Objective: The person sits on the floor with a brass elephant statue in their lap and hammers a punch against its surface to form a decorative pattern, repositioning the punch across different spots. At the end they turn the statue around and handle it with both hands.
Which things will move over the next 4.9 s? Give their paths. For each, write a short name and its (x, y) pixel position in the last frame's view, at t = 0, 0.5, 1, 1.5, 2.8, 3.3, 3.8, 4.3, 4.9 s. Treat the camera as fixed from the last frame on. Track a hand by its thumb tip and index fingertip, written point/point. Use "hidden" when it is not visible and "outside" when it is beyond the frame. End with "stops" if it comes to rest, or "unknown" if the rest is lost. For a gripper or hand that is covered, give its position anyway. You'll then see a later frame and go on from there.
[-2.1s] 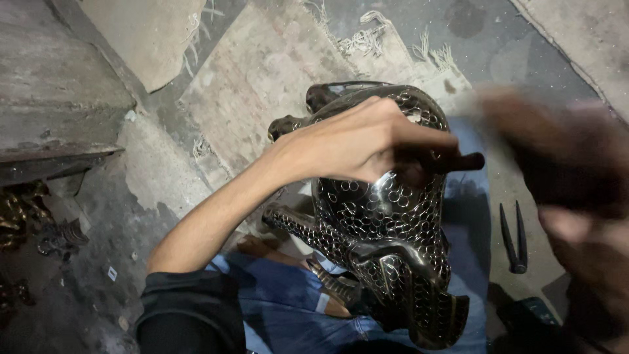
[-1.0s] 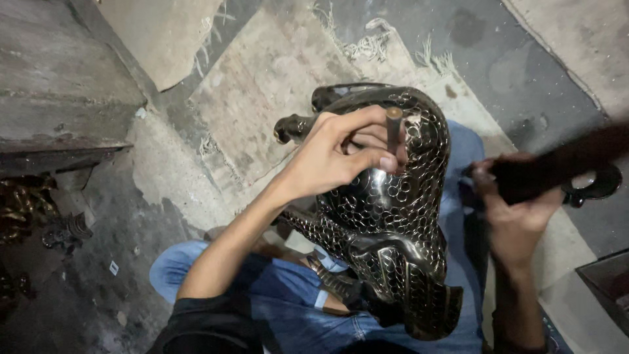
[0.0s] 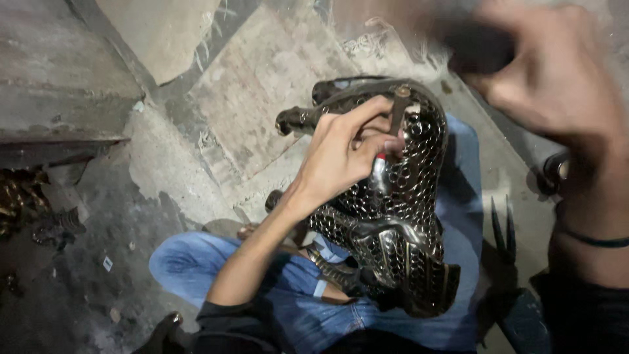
metal punch with red band: (395, 120) (377, 130) (359, 144) (370, 140) (433, 166) (412, 143) (376, 135) (370, 140) (354, 161)
wooden mallet stick: (452, 34) (379, 85) (313, 76) (322, 64) (548, 140) (537, 153) (474, 97) (365, 86) (315, 113)
left hand: (388, 136)/(400, 112) (371, 142)/(378, 119) (362, 155)/(362, 138) (366, 151)/(370, 140) (376, 159)/(435, 140) (387, 152)/(429, 133) (371, 148)/(381, 137) (363, 153)/(370, 142) (363, 169)/(359, 160)
right hand: (463, 74)/(463, 58) (451, 71)/(427, 55) (428, 79)/(385, 51) (441, 59)/(382, 29) (505, 182)/(545, 130) (510, 172)/(530, 165) (469, 131)/(493, 100) (418, 89)/(407, 51) (415, 93)/(398, 77)

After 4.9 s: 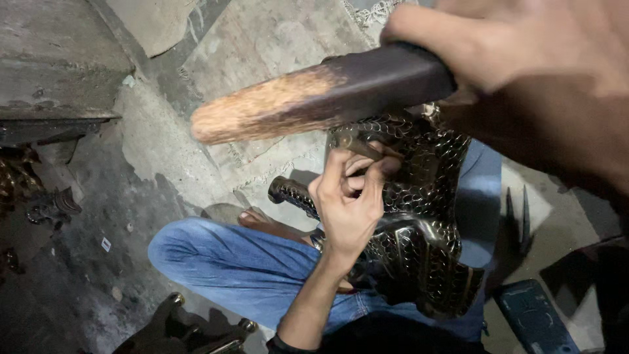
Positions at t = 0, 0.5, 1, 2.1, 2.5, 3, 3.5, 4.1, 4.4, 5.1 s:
metal punch with red band: (368, 150) (372, 155) (379, 149) (458, 157) (466, 185) (491, 172) (487, 198) (458, 150) (472, 162) (441, 143)
wooden mallet stick: (326, 96) (339, 124) (385, 109) (609, 135) (621, 197) (563, 173) (600, 206) (612, 183) (598, 179) (552, 145)
left hand: (377, 160)/(374, 149) (375, 160)/(374, 152) (373, 157)/(377, 144) (424, 157)/(465, 145) (432, 178)/(477, 174) (469, 192)/(516, 156) (467, 198)/(495, 206) (449, 169)/(483, 143) (441, 174)/(480, 143) (409, 142)/(458, 130)
right hand: (443, 75)/(425, 56) (420, 81)/(401, 66) (462, 97)/(442, 65) (542, 149)/(552, 119) (534, 164)/(563, 155) (510, 189)/(532, 177) (558, 194)/(578, 189) (563, 181)/(584, 165) (540, 182)/(564, 164) (524, 164)/(539, 127)

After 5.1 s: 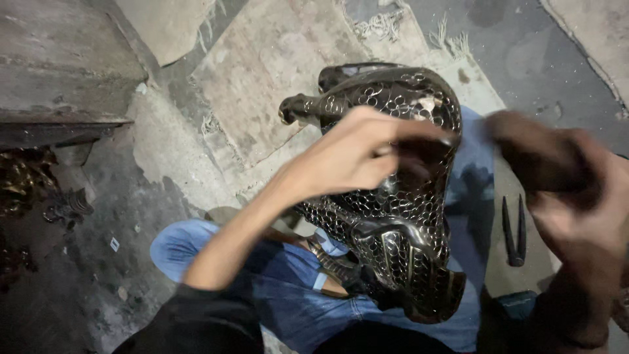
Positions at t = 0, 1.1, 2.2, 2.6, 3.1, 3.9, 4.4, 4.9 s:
metal punch with red band: (429, 149) (397, 156) (452, 182) (466, 192) (479, 198) (453, 160) (399, 165) (395, 166)
wooden mallet stick: (539, 152) (406, 110) (563, 170) (545, 200) (590, 204) (598, 131) (598, 64) (405, 98)
left hand: (398, 148)/(445, 137) (386, 165)/(404, 152) (410, 174)/(457, 167) (453, 197)/(490, 185) (459, 199)/(500, 189) (422, 159)/(459, 139) (396, 177)/(404, 156) (385, 177)/(397, 163)
right hand: (513, 172)/(526, 136) (477, 103)/(434, 62) (527, 192)/(550, 153) (525, 208)/(545, 193) (537, 188)/(557, 183) (556, 156)/(559, 121) (503, 104)/(535, 62) (496, 113)/(479, 64)

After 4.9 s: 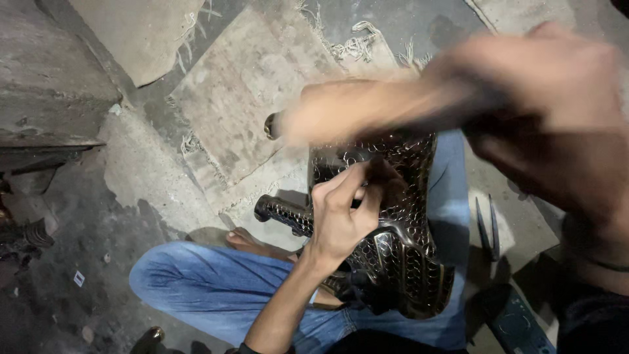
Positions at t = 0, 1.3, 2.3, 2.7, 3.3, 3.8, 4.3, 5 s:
metal punch with red band: (381, 171) (450, 162) (449, 166) (431, 153) (415, 156) (426, 157) (382, 160) (388, 170)
wooden mallet stick: (388, 108) (534, 161) (559, 163) (574, 118) (441, 120) (528, 110) (556, 100) (614, 91)
left hand: (373, 182)/(383, 169) (421, 164)/(465, 145) (422, 170)/(452, 151) (401, 163)/(426, 142) (391, 166)/(412, 147) (394, 170)/(421, 152) (380, 173)/(391, 158) (384, 175)/(396, 162)
right hand: (467, 118)/(450, 77) (496, 182)/(506, 168) (506, 170)/(520, 155) (542, 140)/(538, 129) (511, 140)/(475, 112) (518, 164)/(491, 121) (494, 153)/(509, 149) (483, 108)/(495, 70)

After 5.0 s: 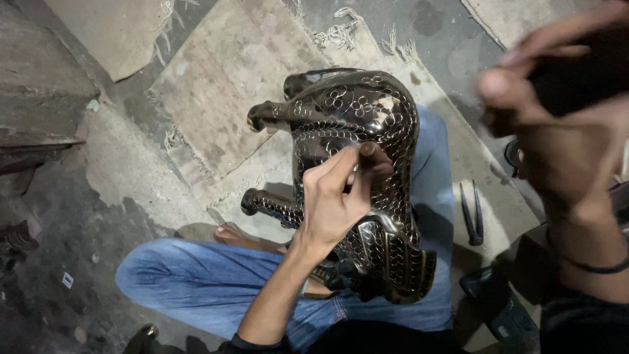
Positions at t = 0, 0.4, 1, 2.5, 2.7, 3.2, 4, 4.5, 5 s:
dark engraved brass elephant statue: (356, 185) (356, 185) (356, 185) (342, 196) (344, 196) (347, 189) (353, 188) stops
metal punch with red band: (371, 159) (390, 151) (417, 140) (192, 169) (193, 170) (203, 161) (422, 126) (431, 134) (416, 121)
wooden mallet stick: (585, 74) (382, 135) (475, 100) (473, 131) (474, 132) (476, 138) (502, 150) (486, 115) (544, 53)
left hand: (368, 165)/(378, 151) (363, 165)/(376, 153) (387, 151)/(415, 132) (205, 164)/(198, 160) (205, 165)/(199, 160) (212, 152)/(203, 145) (405, 144)/(437, 106) (405, 148)/(442, 119) (398, 142)/(417, 110)
right hand: (460, 94)/(470, 55) (475, 122)/(439, 75) (492, 115)/(488, 80) (437, 137)/(451, 136) (437, 139)/(451, 137) (435, 146)/(455, 137) (460, 163)/(482, 154) (483, 138)/(515, 102) (477, 109)/(508, 64)

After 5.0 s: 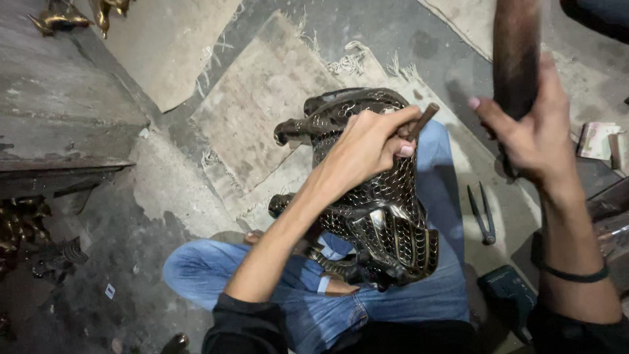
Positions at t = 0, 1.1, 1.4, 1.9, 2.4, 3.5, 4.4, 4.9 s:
metal punch with red band: (417, 126) (387, 135) (383, 136) (390, 134) (393, 128) (442, 159) (442, 164) (446, 174)
wooden mallet stick: (516, 64) (437, 76) (470, 66) (468, 53) (395, 71) (540, 178) (519, 194) (530, 201)
left hand: (402, 145)/(416, 116) (392, 151)/(389, 136) (394, 148)/(390, 131) (396, 147)/(389, 132) (389, 144)/(393, 129) (426, 172)/(474, 143) (422, 172)/(462, 150) (432, 175)/(456, 174)
right hand: (468, 113)/(489, 74) (488, 129)/(445, 82) (475, 108)/(487, 53) (462, 92)/(474, 64) (468, 92)/(441, 74) (492, 182)/(505, 185) (496, 177)/(537, 160) (471, 209)/(482, 203)

